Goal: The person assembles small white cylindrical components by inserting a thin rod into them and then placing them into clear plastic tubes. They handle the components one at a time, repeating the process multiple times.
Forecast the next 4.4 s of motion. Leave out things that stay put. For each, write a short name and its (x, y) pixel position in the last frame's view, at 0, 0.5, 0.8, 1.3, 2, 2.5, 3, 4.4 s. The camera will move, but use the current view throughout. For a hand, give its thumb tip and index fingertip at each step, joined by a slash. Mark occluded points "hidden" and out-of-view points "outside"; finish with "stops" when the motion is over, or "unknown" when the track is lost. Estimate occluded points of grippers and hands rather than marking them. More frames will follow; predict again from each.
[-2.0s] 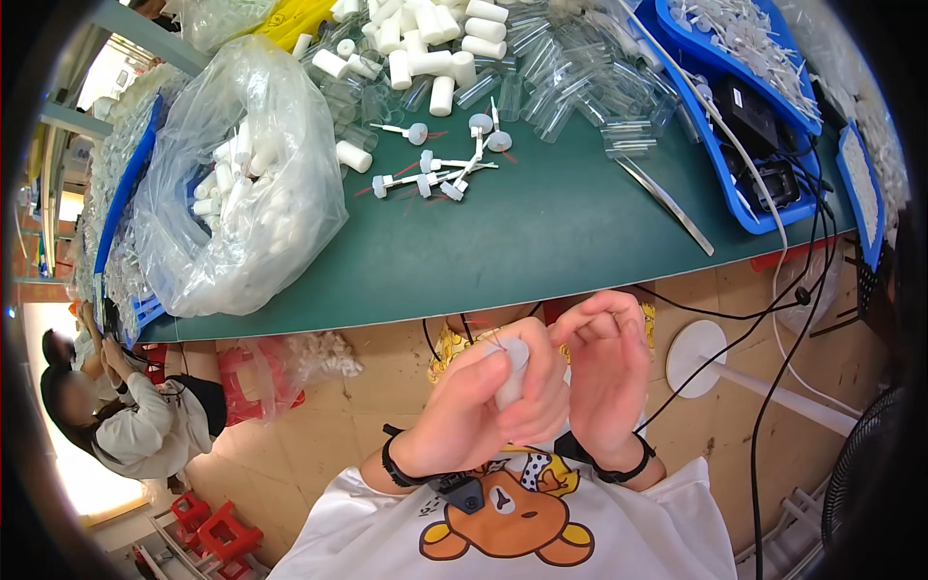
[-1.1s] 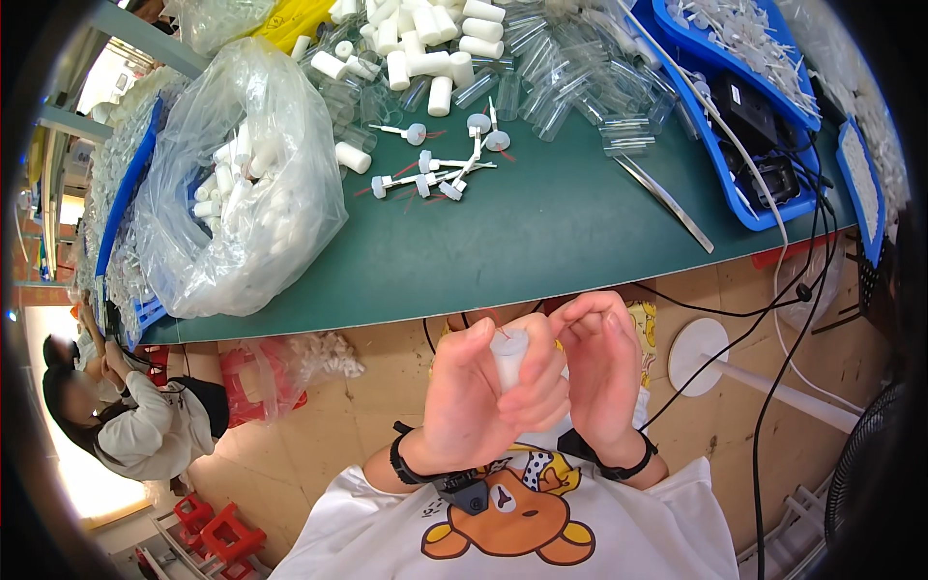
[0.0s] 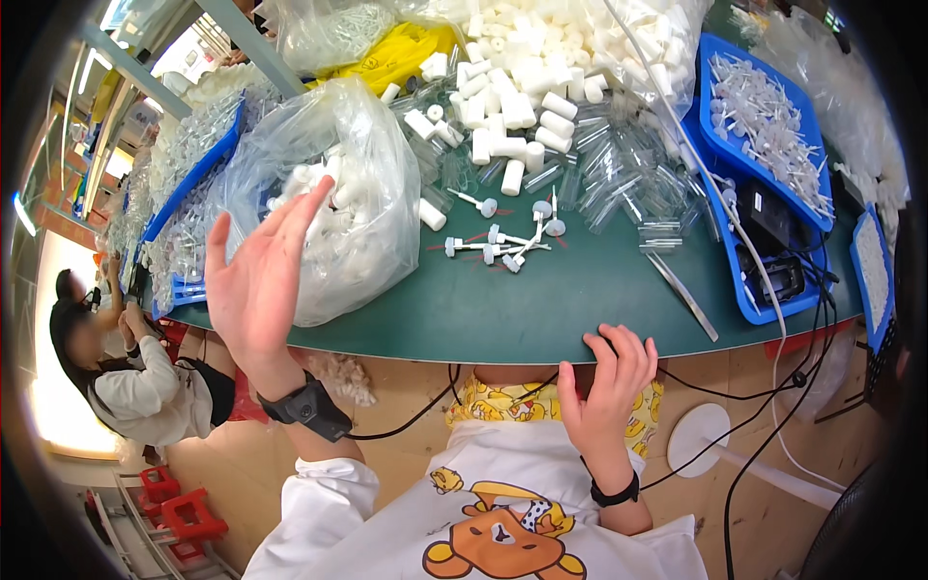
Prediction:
white cylinder: (431, 215) (431, 215) (431, 215) (425, 223) (429, 268) (446, 297) (432, 314) (544, 406)
thin rod with gray cap and wires: (518, 257) (518, 257) (526, 251) (531, 280) (545, 288) (548, 289) (552, 284) (552, 420)
left hand: (226, 217)/(313, 188) (494, 307)/(500, 293) (442, 262)/(432, 221) (431, 255)/(434, 236) (432, 281)/(427, 258) (461, 307)/(440, 281) (452, 326)/(444, 289) (549, 424)/(549, 384)
right hand: (566, 367)/(590, 340) (554, 339)/(555, 302) (517, 293)/(511, 257) (526, 302)/(531, 277) (536, 307)/(552, 279) (538, 304)/(556, 279) (541, 298)/(558, 270) (550, 460)/(568, 411)

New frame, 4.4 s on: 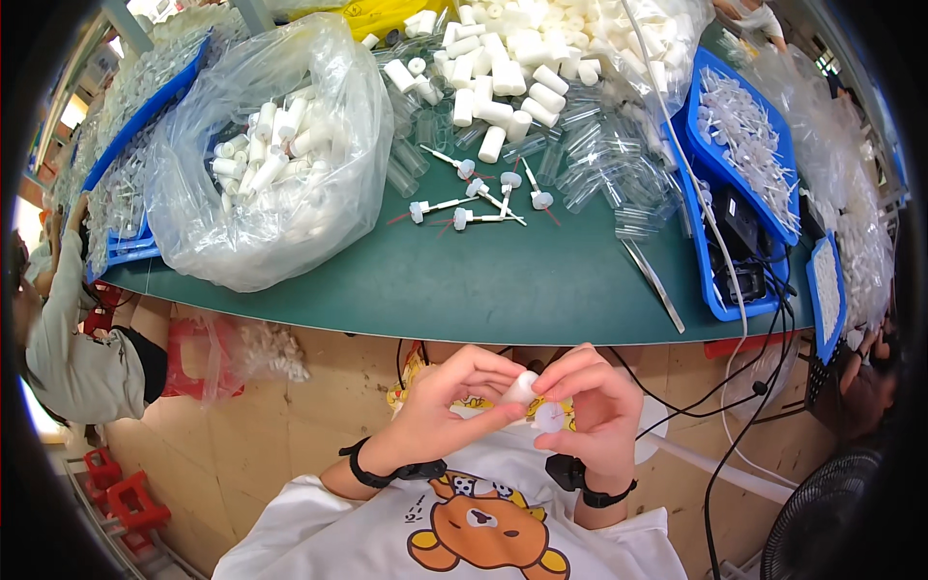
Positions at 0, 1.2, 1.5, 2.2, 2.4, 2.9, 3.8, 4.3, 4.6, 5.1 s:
white cylinder: (518, 391) (534, 393) (536, 392) (534, 399) (547, 400) (597, 386) (644, 379) (635, 382) (631, 385) (640, 328)
thin rod with gray cap and wires: (534, 407) (549, 392) (553, 387) (558, 390) (569, 397) (615, 386) (658, 390) (657, 388) (655, 391) (667, 336)
clear plastic tube: hidden hidden hidden hidden hidden hidden hidden (593, 239) (580, 286) (572, 314)
left hand: (517, 410)/(518, 367) (518, 402)/(527, 387) (526, 412)/(531, 387) (538, 421)/(538, 398) (541, 422)/(546, 396) (585, 404)/(603, 375) (593, 237)/(587, 230) (590, 252)/(588, 226) (583, 304)/(585, 271) (588, 335)/(599, 301)
right hand: (524, 449)/(546, 397) (533, 417)/(550, 372) (538, 412)/(555, 370) (572, 425)/(541, 368) (546, 431)/(545, 379) (583, 396)/(600, 370) (619, 400)/(651, 371) (623, 395)/(639, 376) (619, 396)/(636, 379) (636, 336)/(651, 320)

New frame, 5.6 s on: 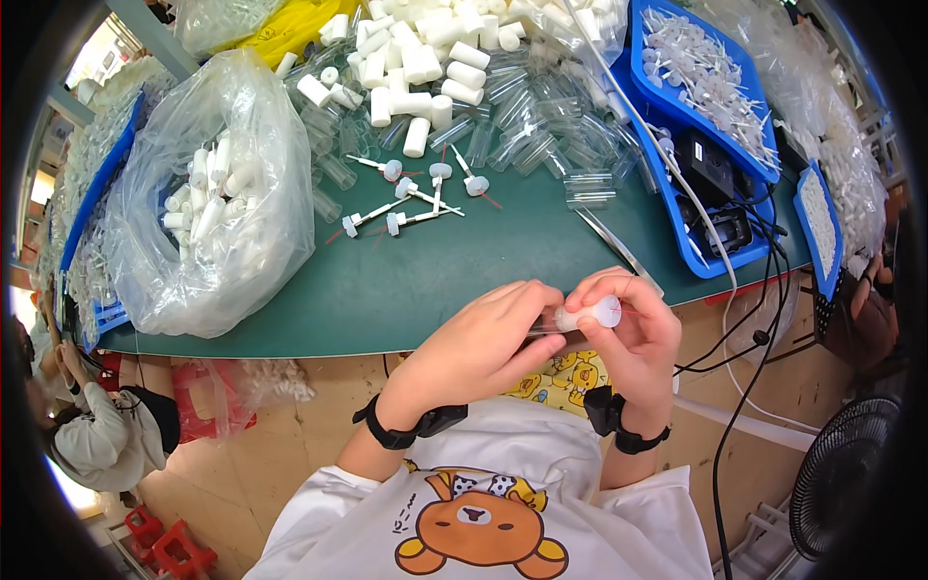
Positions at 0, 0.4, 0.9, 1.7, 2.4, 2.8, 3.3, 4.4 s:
white cylinder: (576, 318) (552, 320) (544, 323) (502, 324) (509, 324) (485, 310) (477, 307) hidden
thin rod with gray cap and wires: (606, 312) (583, 313) (572, 324) (528, 329) (525, 326) (488, 286) (480, 283) (483, 310)
clear plastic tube: (544, 323) (540, 323) (534, 324) (499, 324) (508, 326) (485, 314) (476, 311) hidden
left hand: (560, 342)/(552, 317) (555, 339)/(541, 317) (541, 355)/(559, 310) (528, 324)/(520, 338) (518, 319)/(520, 334) (463, 269)/(501, 316) (461, 270)/(497, 301) (481, 276)/(516, 279)
right hand: (575, 322)/(584, 300) (547, 324)/(556, 301) (536, 347)/(555, 298) (524, 365)/(556, 325) (571, 330)/(577, 274) (499, 282)/(474, 246) (480, 281)/(463, 245) (496, 283)/(481, 239)

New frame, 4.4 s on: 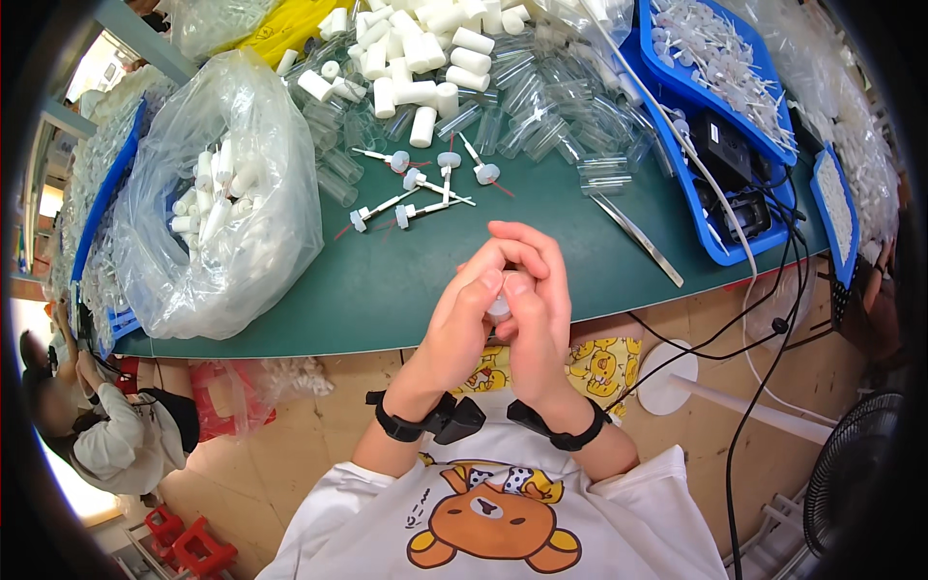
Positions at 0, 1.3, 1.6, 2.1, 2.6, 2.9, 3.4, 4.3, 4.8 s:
white cylinder: hidden (496, 340) (487, 336) (497, 368) (492, 417) (482, 403) (484, 358) stops
thin rod with gray cap and wires: (497, 303) (497, 311) (486, 304) (498, 337) (504, 389) (490, 374) (483, 343) (486, 350) (481, 342)
clear plastic tube: hidden (496, 343) (487, 338) (497, 371) (492, 419) (481, 406) (484, 358) stops
left hand: (494, 268)/(530, 269) (491, 306)/(508, 339) (478, 299)/(496, 328) (447, 323)/(523, 369) (489, 391)/(528, 405) (479, 379)/(517, 388) (496, 357)/(504, 366) (501, 357)/(506, 374) (496, 356)/(505, 359)
right hand: (510, 275)/(493, 229) (549, 300)/(478, 275) (542, 302)/(477, 276) (548, 331)/(477, 302) (533, 399)/(507, 349) (517, 391)/(496, 353) (474, 390)/(484, 338) (465, 384)/(465, 359) (463, 390)/(465, 349)

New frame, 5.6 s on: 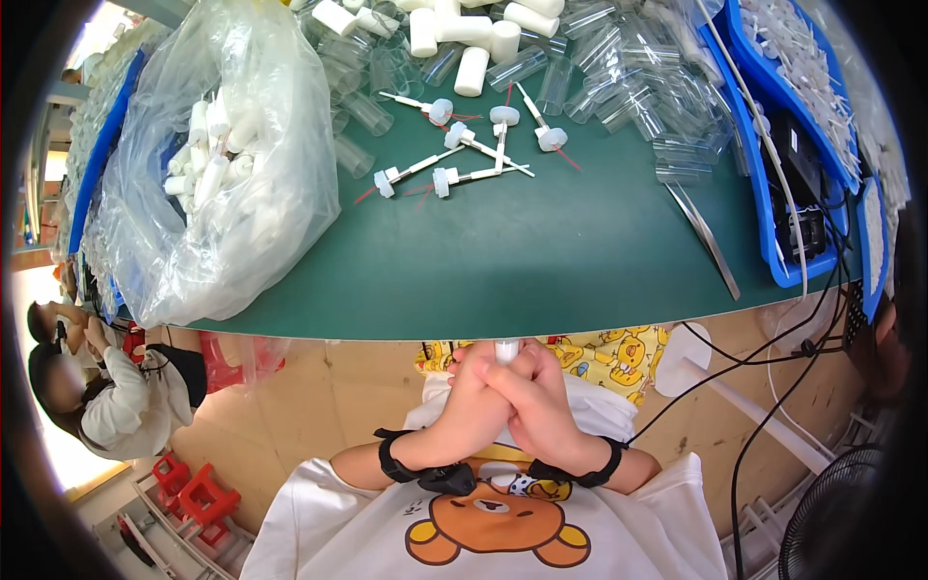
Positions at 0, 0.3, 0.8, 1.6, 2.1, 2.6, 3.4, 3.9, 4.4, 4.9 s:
white cylinder: (506, 352) (509, 354) (517, 356) (508, 358) (514, 356) (476, 411) (134, 176) hidden hidden hidden
thin rod with gray cap and wires: (506, 341) hidden hidden hidden hidden (479, 378) hidden hidden hidden hidden
clear plastic tube: (506, 352) (509, 354) (517, 356) (508, 358) (514, 356) (476, 413) (132, 178) hidden hidden hidden
thin rod with gray cap and wires: (451, 180) (451, 180) (451, 180) (451, 180) (451, 180) (451, 180) (451, 180) (479, 195) (508, 212) (537, 231)
left hand: (522, 356)/(526, 346) (530, 359)/(531, 353) (540, 354)/(537, 352) (532, 345)/(531, 364) (542, 350)/(536, 359) (478, 396)/(500, 402) (87, 218)/(167, 142) (393, 198)/(397, 165) (461, 133)/(469, 97) (508, 50)/(502, 16)
right hand: (479, 365)/(481, 344) (493, 372)/(482, 347) (504, 375)/(497, 335) (482, 379)/(496, 351) (499, 376)/(508, 338) (483, 446)/(487, 367) (549, 406)/(562, 344) (470, 238)/(434, 171) (478, 241)/(476, 219) (539, 242)/(549, 212)

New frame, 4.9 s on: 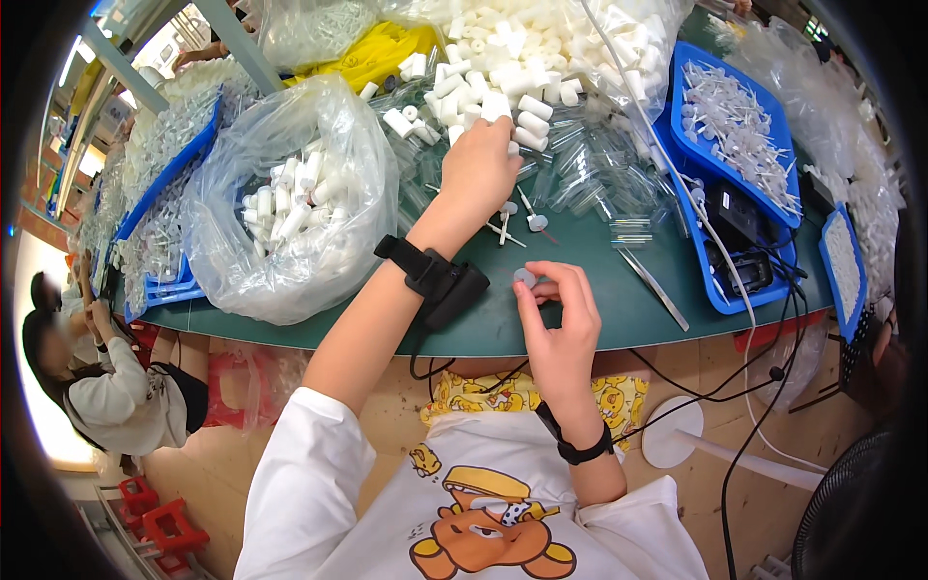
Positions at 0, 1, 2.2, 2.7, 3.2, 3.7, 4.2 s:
thin rod with gray cap and wires: (525, 278) (575, 377) (583, 355) (579, 359) (600, 364) (688, 368) (704, 352)
white cylinder: (510, 146) (549, 350) (568, 373) (562, 380) (574, 376) (666, 359) (679, 357)
left hand: (512, 161)/(509, 134) (546, 368)/(546, 332) (567, 379)/(560, 355) (568, 393)/(558, 359) (581, 381)/(586, 354) (663, 369)/(661, 341) (601, 239)/(600, 203)
right hand: (527, 289)/(533, 268) (556, 400)/(578, 352) (565, 362)/(585, 346) (589, 365)/(563, 346) (573, 399)/(588, 347) (665, 378)/(681, 344) (691, 359)/(689, 334)

